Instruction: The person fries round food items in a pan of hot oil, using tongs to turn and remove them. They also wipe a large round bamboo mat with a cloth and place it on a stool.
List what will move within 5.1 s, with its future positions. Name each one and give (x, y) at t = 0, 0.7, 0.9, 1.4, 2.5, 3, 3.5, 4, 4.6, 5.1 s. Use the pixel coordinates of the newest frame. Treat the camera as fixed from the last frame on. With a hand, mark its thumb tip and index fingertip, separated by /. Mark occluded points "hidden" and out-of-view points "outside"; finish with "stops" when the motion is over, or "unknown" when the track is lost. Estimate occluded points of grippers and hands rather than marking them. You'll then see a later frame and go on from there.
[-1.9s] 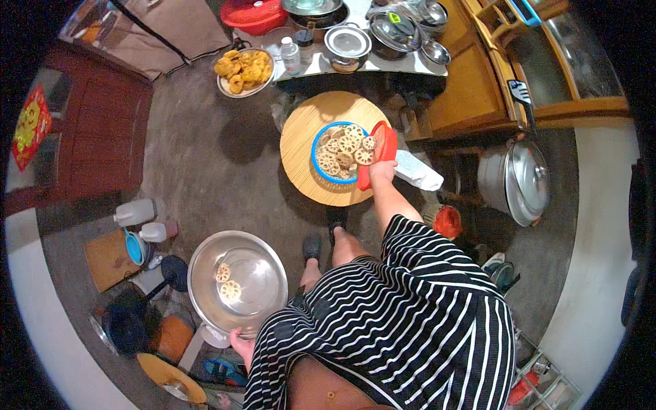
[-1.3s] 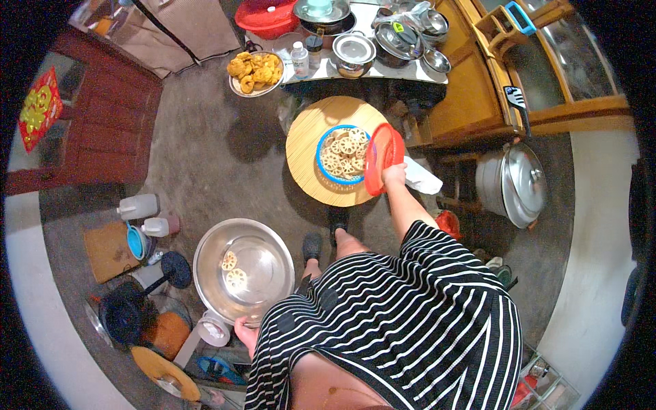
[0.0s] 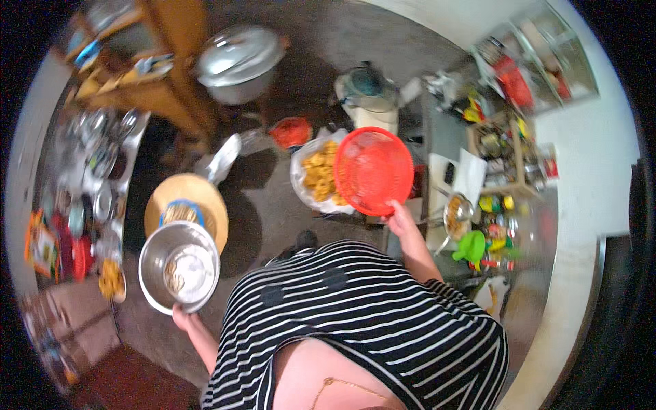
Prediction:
red plastic colander: (373, 171) (444, 131) stops
stainless steel basin: (179, 268) (187, 253) (187, 245) (189, 235) (178, 291) (187, 311) (160, 282) (210, 182) (314, 143) (321, 155)
pair of lotus root slices: (174, 275) (179, 259) (176, 252) (177, 237) (166, 266) (188, 219) hidden hidden hidden hidden
left hand: (179, 302)/(180, 299) (184, 301)/(182, 295) (186, 293)/(182, 290) (189, 274)/(184, 271) (195, 325)/(191, 321) (210, 344)/(209, 343) (178, 321)/(175, 317) (148, 281)/(157, 273) (225, 197)/(237, 189) (291, 195)/(296, 198)
right hand: (390, 200)/(386, 197) (441, 140)/(434, 138) (400, 154)/(394, 154) (213, 223)/(201, 210) (169, 275)/(166, 258) (188, 227)/(197, 221) (185, 262)/(192, 263) (248, 212)/(248, 218) (341, 185)/(335, 188) (429, 146)/(420, 150)

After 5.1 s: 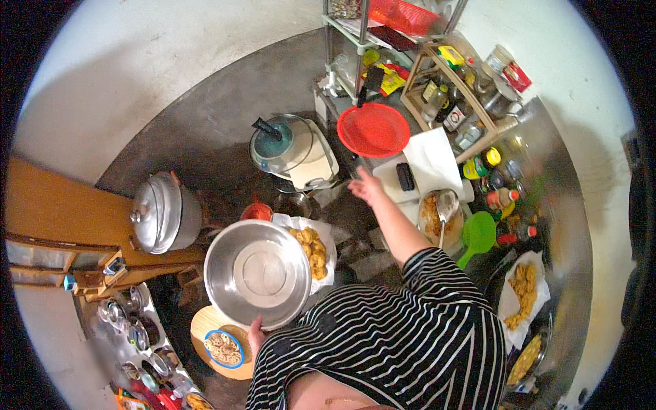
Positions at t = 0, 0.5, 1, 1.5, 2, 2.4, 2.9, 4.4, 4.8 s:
red plastic colander: (373, 130) (356, 141) (279, 242) (307, 229) (374, 141) (402, 120) (408, 121) stops
stainless steel basin: (257, 275) (254, 281) (271, 243) (290, 234) (364, 132) (398, 122) stops
left hand: (259, 317)/(268, 313) (260, 323)/(264, 319) (265, 281)/(274, 279) (258, 287)/(271, 279) (251, 340)/(263, 327) (253, 345)/(265, 332) (260, 355)/(271, 343) outside outside
right hand: (359, 167)/(358, 173) (372, 163)/(372, 166) (322, 233)/(325, 225) (345, 236)/(337, 229) (382, 165)/(375, 158) (395, 139)/(389, 137) (396, 133)/(389, 137) outside outside

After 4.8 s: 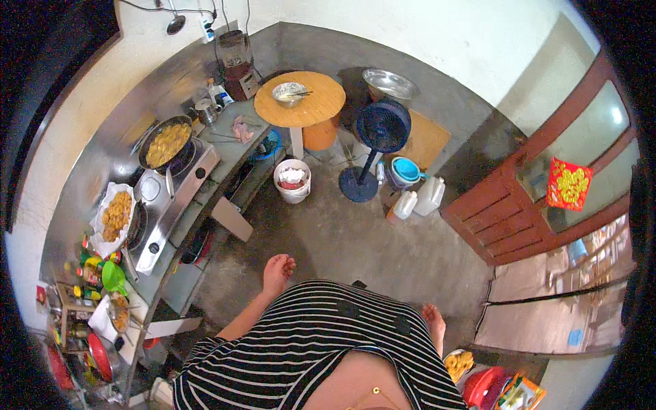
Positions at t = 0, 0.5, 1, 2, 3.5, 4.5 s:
pink and grey cloth: (242, 128) (242, 128) (242, 128) (242, 128) (245, 131) (271, 96)
left hand: (283, 256)/(286, 256) (278, 260)/(279, 259) (219, 226)/(219, 225) (226, 209)/(226, 212) (230, 164)/(229, 166) (267, 132)/(262, 126)
right hand: (436, 307)/(431, 305) (425, 274)/(421, 278) (365, 196)/(364, 198) (298, 113)/(296, 117) (250, 133)/(249, 130) (269, 99)/(270, 95)

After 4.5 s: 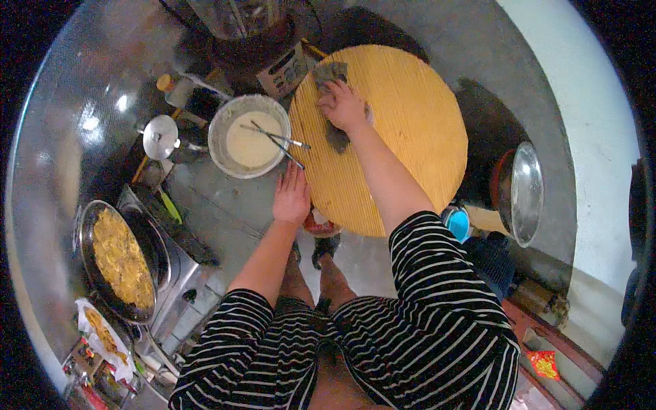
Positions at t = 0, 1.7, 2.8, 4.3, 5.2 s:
pink and grey cloth: (334, 105) (403, 240) (530, 274) (512, 228) (554, 270)
large round bamboo mat: (378, 139) (387, 144) (563, 134) (530, 21) hidden
left hand: (306, 187)/(299, 168) (303, 182)/(295, 159) (306, 99)/(309, 62) (127, 336)/(100, 257) outside/(133, 357)
right hand: (326, 99)/(331, 90) (412, 225)/(413, 217) (548, 255)/(551, 233) (489, 225)/(500, 213) (531, 254)/(556, 248)

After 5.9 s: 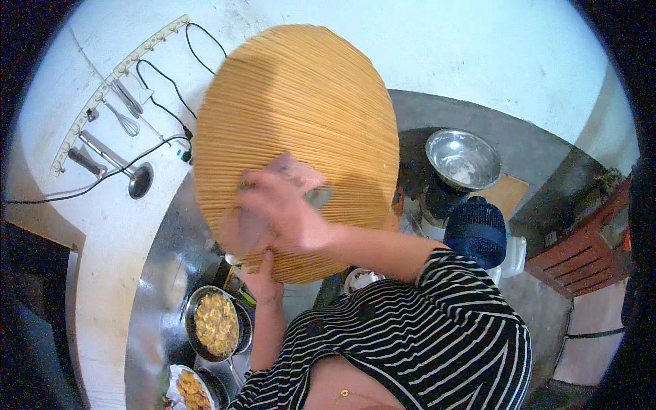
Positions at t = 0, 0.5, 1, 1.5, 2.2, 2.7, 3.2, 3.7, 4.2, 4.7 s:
pink and grey cloth: (282, 190) (400, 185) (433, 168) (309, 213) (275, 203) (385, 146) (391, 154) (372, 155) (386, 157) (365, 183)
large round bamboo mat: (296, 152) (273, 157) (292, 166) (311, 193) (320, 193) (304, 203) stops
left hand: (266, 255)/(254, 239) (250, 258)/(236, 246) (231, 261)/(231, 247) (272, 256)/(264, 243) (285, 262)/(266, 241) (272, 275)/(257, 263) (261, 286)/(242, 272) stops
right hand: (273, 215)/(260, 189) (393, 181)/(392, 176) (418, 159)/(411, 158) (318, 218)/(313, 211) (269, 235)/(250, 228) (379, 155)/(378, 144) (391, 156)/(388, 149) (368, 168)/(366, 165) (388, 166)/(384, 154) (376, 186)/(373, 173)

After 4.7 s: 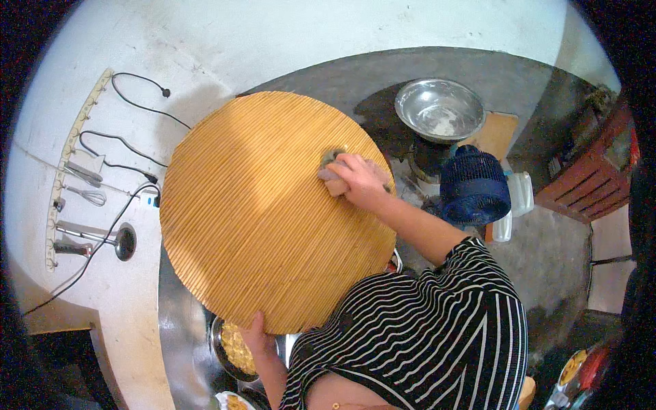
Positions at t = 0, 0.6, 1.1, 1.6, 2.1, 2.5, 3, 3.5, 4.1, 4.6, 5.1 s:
pink and grey cloth: (334, 172) (358, 142) (336, 188) (368, 152) (324, 242) (300, 248) (399, 262) (421, 248) (430, 252) (446, 255) (452, 271)
large round bamboo mat: (277, 211) (278, 214) (278, 219) (274, 218) (273, 209) (281, 202) (249, 181) (311, 174) (292, 152) (312, 120) (289, 92)
left hand: (262, 312)/(244, 300) (265, 319)/(245, 304) (263, 319)/(246, 307) (254, 318)/(243, 307) (245, 274)/(236, 264) (246, 252)/(238, 243) (220, 226)/(212, 221) (264, 215)/(257, 206) (260, 178)/(249, 172) (265, 143)/(251, 131) (213, 185)/(198, 173)
right hand: (347, 172)/(339, 159) (366, 149)/(361, 137) (342, 205)/(335, 195) (371, 164)/(368, 150) (336, 261)/(323, 258) (321, 269)/(305, 264) (406, 263)/(396, 255) (427, 253)/(422, 240) (435, 257)/(430, 242) (447, 257)/(445, 246) (456, 279)/(456, 266)

